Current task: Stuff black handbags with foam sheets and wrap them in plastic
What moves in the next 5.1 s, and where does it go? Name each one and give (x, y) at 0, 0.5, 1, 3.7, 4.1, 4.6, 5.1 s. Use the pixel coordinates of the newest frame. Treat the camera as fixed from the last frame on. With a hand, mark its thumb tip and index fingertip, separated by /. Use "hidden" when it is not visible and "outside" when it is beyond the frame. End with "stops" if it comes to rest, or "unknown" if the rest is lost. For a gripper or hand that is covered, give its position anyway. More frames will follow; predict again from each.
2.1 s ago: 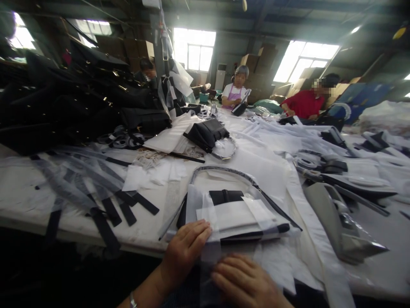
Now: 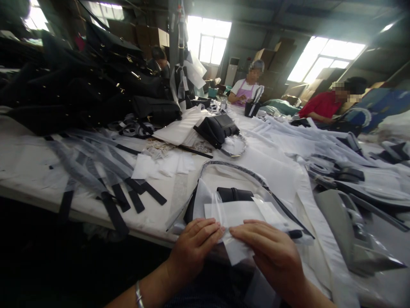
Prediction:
black handbag with foam and plastic wrap: (238, 214) (237, 216) (237, 215) hidden (230, 213) (237, 223) (238, 220)
left hand: (214, 241)/(224, 232) (208, 237)/(218, 232) (206, 237)/(222, 227) unknown
right hand: (250, 237)/(232, 235) (220, 207)/(218, 210) (219, 209)/(224, 210) (409, 297)/(382, 276) (240, 221)/(238, 222) (215, 210)/(218, 204) (210, 202)/(216, 192)

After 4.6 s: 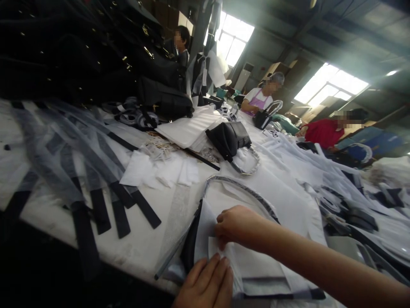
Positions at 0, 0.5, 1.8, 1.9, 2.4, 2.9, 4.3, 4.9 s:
black handbag with foam and plastic wrap: (240, 261) (242, 256) (240, 251) (239, 252) (233, 243) (231, 240) (243, 209) (243, 209)
coiled strap in plastic: hidden hidden hidden hidden hidden hidden (138, 114) (122, 104)
left hand: (227, 291)/(231, 271) (225, 289)/(231, 270) (223, 284)/(229, 267) (222, 286)/(229, 267) (225, 295)/(229, 268) (219, 230)/(219, 212) (148, 117)/(143, 114) (121, 97)/(116, 95)
right hand: (221, 247)/(225, 238) (216, 235)/(223, 219) (220, 240)/(217, 218) (220, 235)/(218, 218) (212, 216)/(214, 216) (288, 257)/(278, 240) unknown

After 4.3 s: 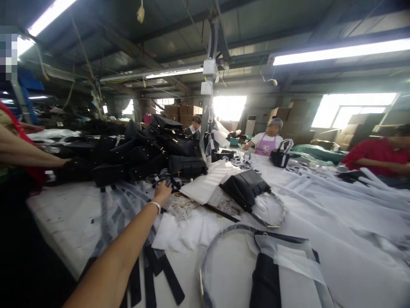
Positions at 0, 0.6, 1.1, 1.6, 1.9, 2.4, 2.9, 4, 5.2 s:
black handbag with foam and plastic wrap: (287, 275) (287, 275) (287, 275) (287, 275) (288, 296) (291, 298) (290, 294) outside hidden
coiled strap in plastic: (168, 182) (159, 178) (234, 242) outside (248, 281) (222, 262) (220, 256) (224, 271) hidden
left hand: (174, 183)/(171, 181) (159, 175)/(156, 174) (223, 235)/(227, 237) (214, 257)/(211, 250) (215, 260)/(214, 260) (217, 248)/(217, 252) (219, 252)/(215, 244) (221, 260)/(230, 269) unknown

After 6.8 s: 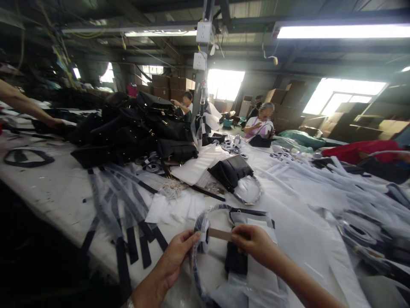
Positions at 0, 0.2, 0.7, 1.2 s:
black handbag with foam and plastic wrap: (250, 261) (251, 261) (252, 256) (249, 249)
brown paper strip: (220, 234) (220, 238) (209, 237) hidden
right hand: (233, 237)/(231, 241) (230, 246)/(231, 250) (208, 237)/(206, 241) (200, 227)/(207, 238)

